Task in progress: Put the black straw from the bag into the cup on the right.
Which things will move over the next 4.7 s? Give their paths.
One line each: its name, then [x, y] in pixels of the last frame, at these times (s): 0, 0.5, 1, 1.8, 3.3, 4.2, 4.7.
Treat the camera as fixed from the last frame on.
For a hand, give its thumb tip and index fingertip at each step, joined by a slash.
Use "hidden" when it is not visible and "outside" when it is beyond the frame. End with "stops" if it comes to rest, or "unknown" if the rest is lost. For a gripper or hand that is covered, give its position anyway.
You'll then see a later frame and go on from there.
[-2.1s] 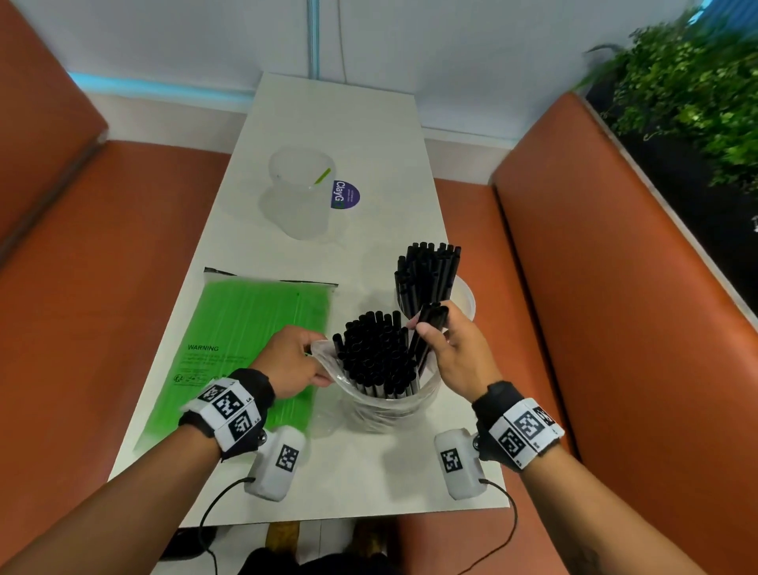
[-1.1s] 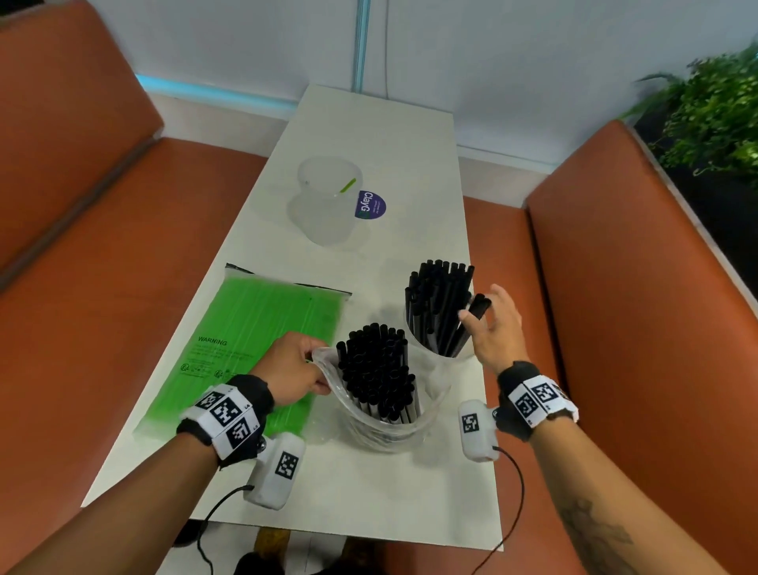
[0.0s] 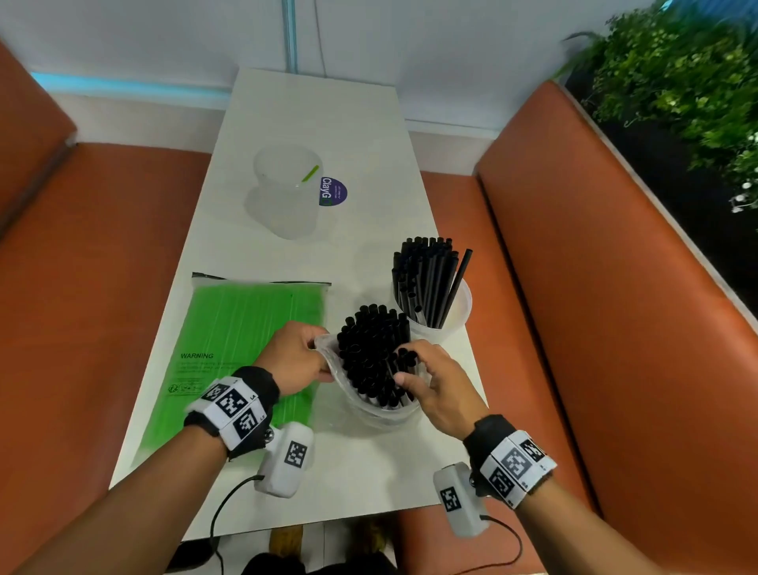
bunch of black straws: [403, 365] [446, 339] [469, 273] hidden hidden hidden hidden
left hand: [332, 363]/[340, 361] [327, 368]/[343, 363] [328, 371]/[343, 371] [329, 371]/[344, 365] [331, 372]/[345, 378] [335, 370]/[341, 368] [335, 364]/[342, 370]
right hand: [396, 373]/[392, 363] [437, 323]/[431, 320] [464, 246]/[465, 244] [403, 357]/[402, 314] [437, 272]/[440, 266] [394, 351]/[393, 344] [386, 356]/[383, 344]

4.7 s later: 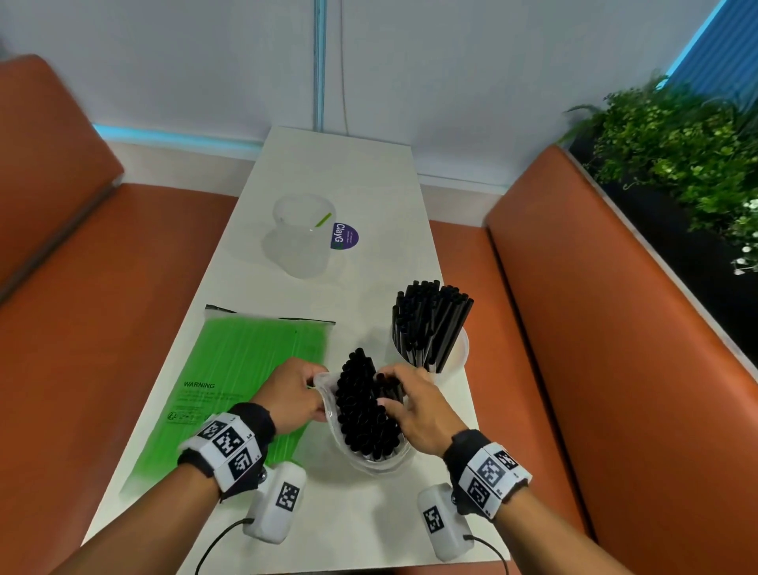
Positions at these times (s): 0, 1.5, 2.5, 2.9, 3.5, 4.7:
bunch of black straws: [388, 394] [446, 333] hidden hidden hidden hidden
bunch of black straws: hidden hidden [417, 378] [519, 280] [518, 283] hidden
left hand: [329, 401]/[334, 407] [321, 397]/[333, 396] [322, 399]/[338, 403] [322, 399]/[336, 410] [320, 398]/[330, 406] [327, 389]/[337, 391]
right hand: [379, 396]/[377, 384] [442, 332]/[448, 304] [410, 358]/[412, 354] [545, 241]/[544, 246] [545, 240]/[533, 249] [419, 339]/[411, 342]

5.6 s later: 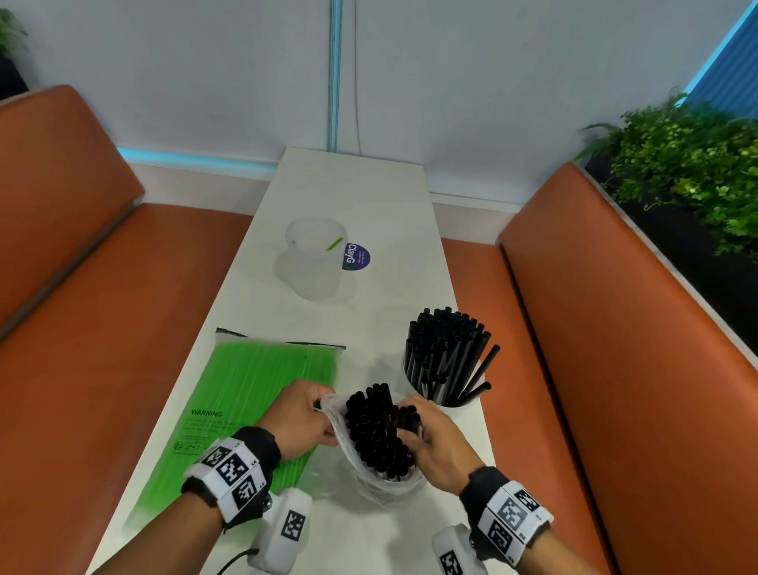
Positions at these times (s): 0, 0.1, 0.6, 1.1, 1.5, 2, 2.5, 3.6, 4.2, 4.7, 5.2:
clear plastic bag of black straws: [379, 453] [382, 451] [388, 446] [391, 449] [390, 448] [378, 448] [377, 446] [383, 447] [386, 444] stops
bunch of black straws: [409, 424] [414, 423] [528, 332] [468, 372] hidden hidden hidden hidden hidden hidden hidden
bunch of black straws: hidden hidden hidden hidden hidden hidden [412, 423] [423, 414] [504, 329] [466, 377] hidden
right hand: [394, 428]/[395, 428] [398, 417]/[400, 423] [542, 291]/[529, 289] [454, 357]/[467, 331] [450, 355]/[451, 320] [396, 437]/[385, 395] [392, 414]/[403, 410] [412, 401]/[403, 393] [514, 297]/[505, 291] [453, 369]/[459, 371] [456, 388]/[451, 382]

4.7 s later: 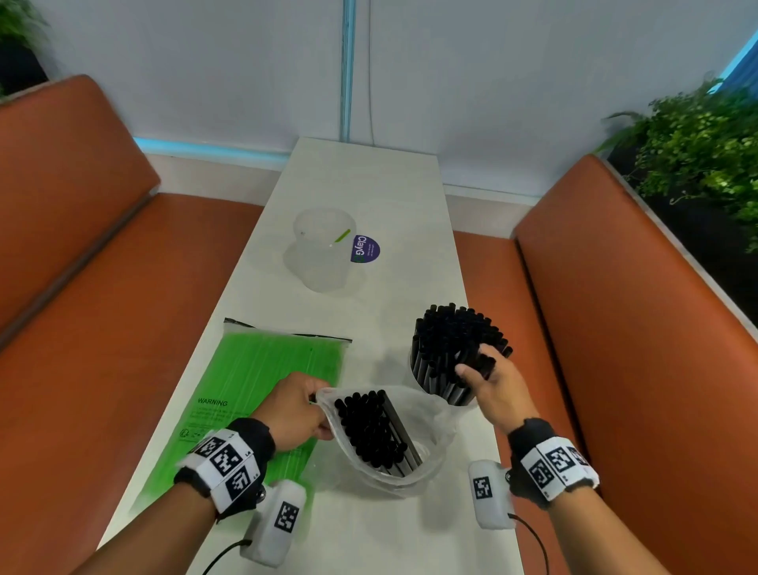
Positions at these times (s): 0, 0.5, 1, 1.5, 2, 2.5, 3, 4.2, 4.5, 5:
bunch of black straws: hidden hidden [409, 423] [479, 373] [503, 338] hidden hidden hidden hidden hidden
bunch of black straws: hidden hidden hidden hidden hidden hidden hidden [491, 381] [538, 337] [505, 328]
right hand: [458, 367]/[465, 369] [459, 387]/[454, 381] [398, 421]/[398, 419] [490, 347]/[476, 341] [499, 312]/[498, 308] [463, 342]/[464, 311] [464, 351]/[457, 324] [512, 331]/[491, 339] [551, 281]/[533, 296] [509, 284]/[500, 293]

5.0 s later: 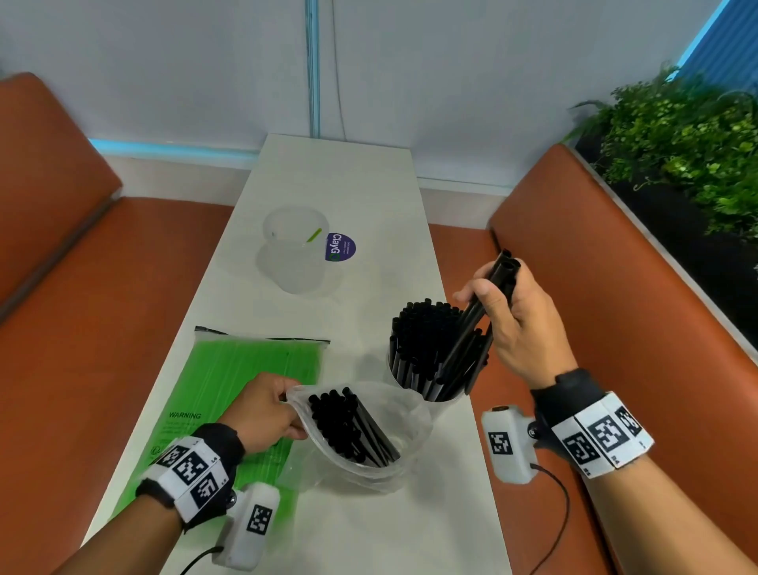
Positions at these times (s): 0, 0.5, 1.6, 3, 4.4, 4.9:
clear plastic bag of black straws: [362, 435] [365, 432] [360, 433] [358, 434] [347, 443] [366, 441]
bunch of black straws: [476, 324] [465, 347] hidden hidden hidden hidden
left hand: [299, 416]/[315, 417] [303, 414]/[316, 418] [306, 410]/[318, 417] [299, 411]/[316, 411] [300, 412]/[309, 416] [315, 419]/[331, 398]
right hand: [477, 278]/[470, 289] [458, 324]/[453, 319] [405, 386]/[402, 389] [477, 307]/[472, 292] [407, 434]/[399, 433] [420, 442]/[412, 435]

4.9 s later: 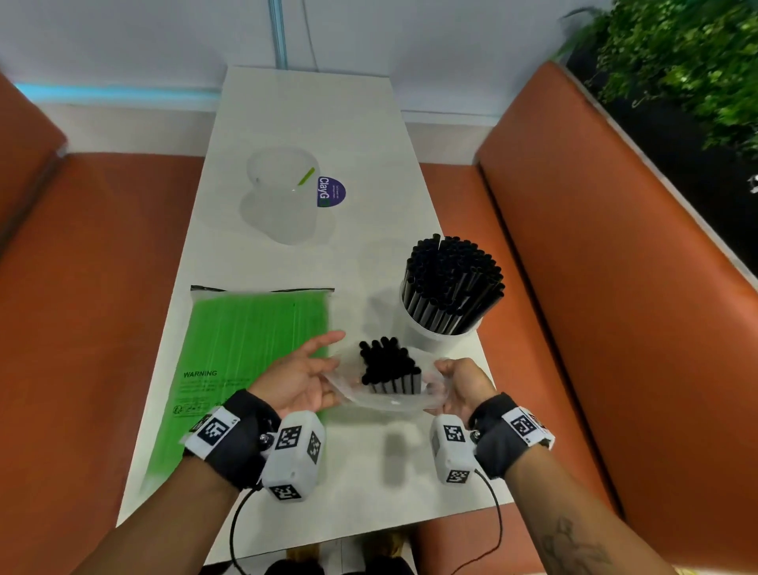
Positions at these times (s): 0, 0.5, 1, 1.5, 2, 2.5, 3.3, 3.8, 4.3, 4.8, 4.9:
clear plastic bag of black straws: [388, 378] [387, 387] [383, 384] [385, 383] [380, 376] [382, 374] [374, 374] [372, 372] [372, 371] [379, 371] [381, 370]
bunch of black straws: hidden hidden [415, 361] [422, 363] [444, 343] [509, 246] hidden hidden hidden hidden hidden
bunch of black straws: hidden hidden hidden hidden hidden hidden hidden hidden [408, 349] [518, 256] [512, 253]
left hand: [338, 363]/[350, 342] [347, 370]/[358, 356] [340, 360]/[354, 344] [341, 361]/[354, 347] [338, 357]/[352, 341] [335, 356]/[349, 341] stops
right hand: [439, 374]/[428, 369] [478, 381]/[467, 359] [405, 368]/[401, 345] [406, 364]/[401, 358] [441, 325]/[434, 315] [516, 201]/[509, 191] [491, 231]/[475, 208] [397, 369]/[384, 326] [397, 346]/[392, 343] [531, 213]/[526, 199] [518, 214]/[513, 203]

